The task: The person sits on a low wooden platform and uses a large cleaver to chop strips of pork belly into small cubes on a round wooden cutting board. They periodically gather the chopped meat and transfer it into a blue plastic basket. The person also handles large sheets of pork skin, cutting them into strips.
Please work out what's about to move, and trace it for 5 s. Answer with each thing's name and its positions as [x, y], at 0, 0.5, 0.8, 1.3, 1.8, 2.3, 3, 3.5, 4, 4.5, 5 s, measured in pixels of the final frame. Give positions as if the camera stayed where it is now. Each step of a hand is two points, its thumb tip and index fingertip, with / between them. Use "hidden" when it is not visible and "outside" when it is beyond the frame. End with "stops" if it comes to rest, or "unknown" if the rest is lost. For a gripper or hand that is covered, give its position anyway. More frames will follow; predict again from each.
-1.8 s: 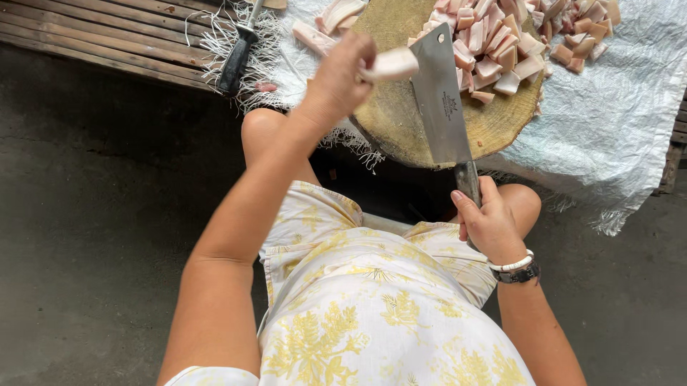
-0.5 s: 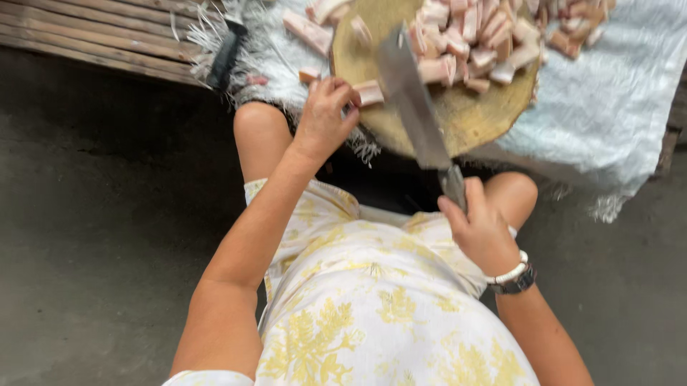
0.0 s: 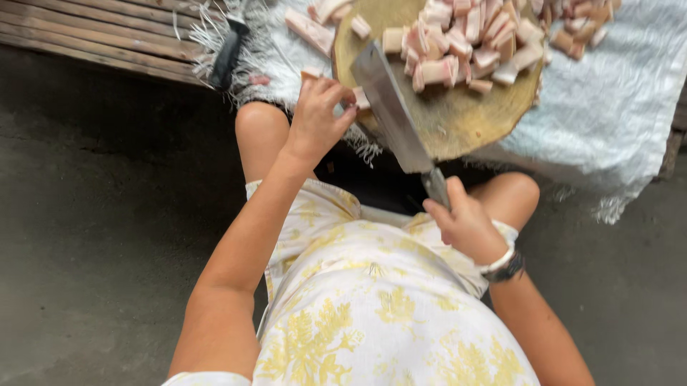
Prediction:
steel cleaver with dark handle: [397, 120] [418, 88] [410, 86] [436, 90] [412, 112] [403, 115] [389, 111] [414, 86] [428, 70] [482, 64] [453, 83]
long pale pork strip: [360, 99] [365, 62] hidden hidden hidden hidden hidden hidden hidden hidden hidden
pink pork strip: [309, 31] [317, 31] [309, 39] [377, 86] [368, 82] [362, 86] [358, 89] [377, 70] hidden hidden hidden
wide pale pork strip: [327, 7] [327, 7] [327, 7] [327, 7] [327, 7] [327, 7] [327, 7] [327, 7] outside [371, 91] [366, 96]
heap of chopped pork cubes: [468, 41] [468, 41] [468, 41] [468, 41] [468, 41] [468, 41] [468, 41] [468, 41] [477, 10] [487, 33] [487, 33]
left hand: [351, 109]/[349, 103] [304, 35]/[309, 6] [300, 53]/[288, 28] [372, 90]/[362, 77] [348, 105]/[350, 90] [351, 102]/[353, 92] [351, 96]/[349, 86] [319, 12]/outside outside [350, 99]/[345, 92] [350, 98]/[348, 88]
right hand: [427, 203]/[443, 202] [442, 188]/[452, 185] [437, 168]/[449, 166] [450, 182]/[463, 172] [441, 192]/[461, 183] [433, 198]/[451, 184] [423, 196]/[436, 186] [451, 178]/[464, 158] [462, 153]/[476, 143] [471, 173]/[487, 159] [464, 189]/[472, 180]

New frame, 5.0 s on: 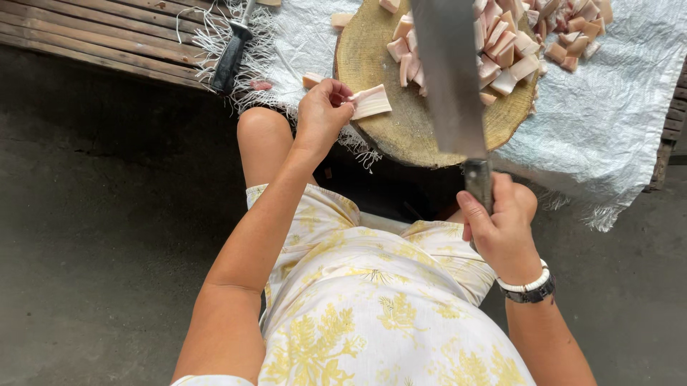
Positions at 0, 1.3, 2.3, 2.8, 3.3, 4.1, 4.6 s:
steel cleaver with dark handle: [453, 91] [470, 72] outside outside outside [543, 48] outside
wide pale pork strip: [367, 103] [386, 84] hidden hidden hidden hidden hidden
heap of chopped pork cubes: [485, 48] [485, 48] outside outside stops
left hand: [350, 105]/[349, 95] [384, 100]/[391, 74] unknown
right hand: [464, 195]/[471, 186] [482, 175]/[498, 161] [549, 72]/[565, 67] [538, 40]/[554, 35] [536, 33]/[553, 29] [500, 120]/[513, 118] [420, 80]/[435, 84]

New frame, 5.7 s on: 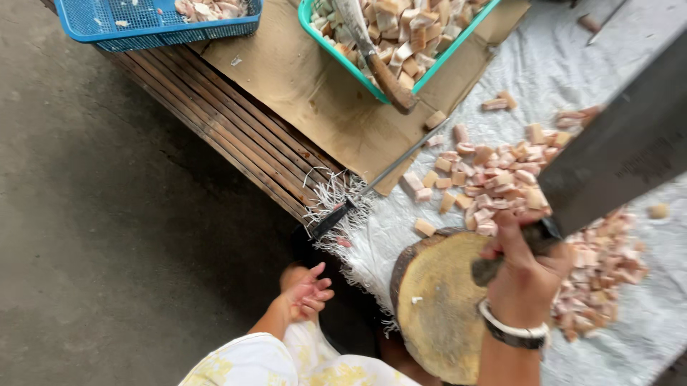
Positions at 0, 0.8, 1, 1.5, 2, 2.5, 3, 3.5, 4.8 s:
steel cleaver with dark handle: [612, 155] [608, 111] [556, 84] outside outside outside outside outside outside
left hand: [318, 265]/[323, 282] [252, 174]/[259, 204] [240, 129]/[252, 152] outside outside outside outside outside outside
right hand: [512, 218]/[523, 225] [456, 230]/[471, 246] [428, 215]/[443, 231] [356, 95]/[376, 107] outside outside outside outside outside

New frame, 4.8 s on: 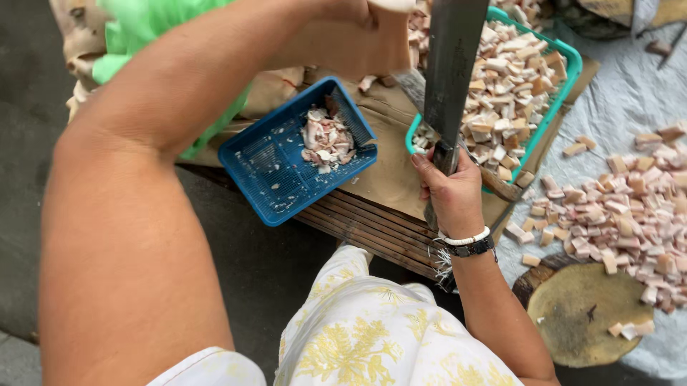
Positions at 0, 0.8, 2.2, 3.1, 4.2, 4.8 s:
steel cleaver with dark handle: [451, 75] outside [492, 30] outside [562, 2] outside
tan pork skin sheet: [354, 43] [478, 154] [495, 268] stops
pork skin sheet with red stamp: hidden hidden [306, 14] [280, 7] [316, 3] [605, 183]
green mesh cloth: [161, 48] [320, 106] stops
left hand: [351, 46]/[340, 24] [411, 251]/[387, 205] [288, 22]/[272, 19] [234, 4]/[237, 21] outside [681, 342]/[673, 327]
right hand: [416, 159]/[427, 161] [672, 297]/[679, 304] [446, 132]/[462, 131] [361, 83]/[372, 83] [465, 112]/[475, 110] outside

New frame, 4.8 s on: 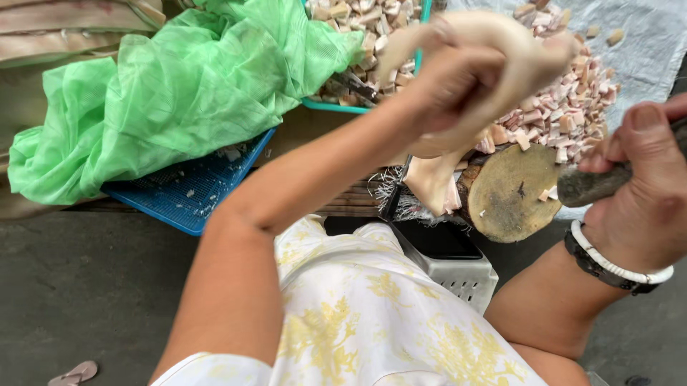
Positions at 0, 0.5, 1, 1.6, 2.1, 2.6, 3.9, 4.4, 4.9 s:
steel cleaver with dark handle: [628, 172] [555, 161] [392, 8] outside outside outside [654, 255] [587, 240] [573, 220]
pork skin sheet with red stamp: [499, 70] [445, 173] stops
long pinkish pork skin sheet: hidden [102, 27] [90, 1] outside outside outside [443, 118] stops
honing steel with black handle: [401, 182] [401, 182] [401, 182] [401, 182] [401, 182] [401, 182] [396, 198] stops
left hand: [575, 195]/[569, 184] outside outside/[5, 13] outside unknown
right hand: [638, 123]/[642, 139] [573, 114]/[569, 141] [364, 66]/[378, 73] [276, 60]/[286, 63] [352, 90]/[360, 89] [373, 69]/[387, 73] [617, 265]/[623, 272] [554, 265]/[560, 272] [559, 261]/[566, 266]

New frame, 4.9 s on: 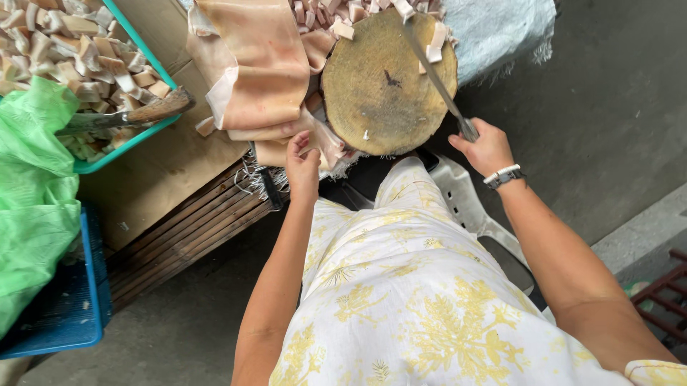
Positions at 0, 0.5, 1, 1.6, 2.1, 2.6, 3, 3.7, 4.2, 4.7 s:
steel cleaver with dark handle: [435, 80] [448, 78] outside outside [402, 56] [402, 79] [403, 86] [404, 86] [488, 58] [426, 94]
round wooden cutting board: [389, 81] [389, 81] [377, 73] [377, 71] [371, 74] [381, 90] stops
long pinkish pork skin sheet: [255, 70] [255, 70] [255, 70] [255, 70] [255, 70] [255, 70] [247, 64] [312, 74] [361, 82] [373, 77]
left hand: [315, 150]/[306, 132] [378, 161]/[391, 161] [364, 127]/[382, 117] [358, 134]/[375, 126] [360, 136]/[375, 120] [291, 152]/[293, 149] [238, 78]/[241, 73] unknown
right hand: [451, 138]/[464, 136] [495, 91]/[502, 85] [499, 14]/[507, 8] outside [428, 98]/[426, 106] [432, 117]/[420, 133] [426, 122]/[416, 135] [428, 124]/[417, 138] [480, 116]/[469, 123] [451, 140]/[449, 145]

